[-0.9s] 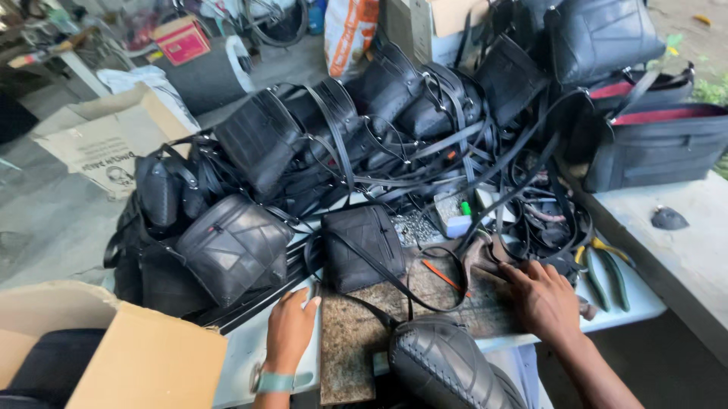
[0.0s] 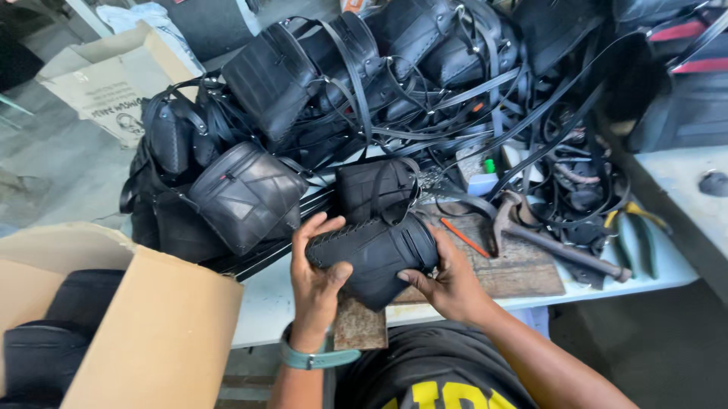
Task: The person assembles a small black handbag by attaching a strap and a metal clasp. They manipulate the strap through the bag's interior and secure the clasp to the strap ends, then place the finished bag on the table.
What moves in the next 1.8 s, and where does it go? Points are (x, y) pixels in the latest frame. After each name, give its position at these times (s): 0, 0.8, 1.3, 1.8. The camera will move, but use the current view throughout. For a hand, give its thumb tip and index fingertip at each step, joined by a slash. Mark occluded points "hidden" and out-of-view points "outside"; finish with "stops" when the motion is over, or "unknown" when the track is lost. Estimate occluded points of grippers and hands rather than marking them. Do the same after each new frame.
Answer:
small black handbag with strap and red lining: (373, 259) (328, 261) (226, 199) (268, 177)
left hand: (349, 261)/(326, 223) (300, 240)/(279, 222) (170, 168)/(151, 161) (236, 139)/(218, 131)
right hand: (399, 278)/(408, 225) (435, 199)/(454, 184) unknown

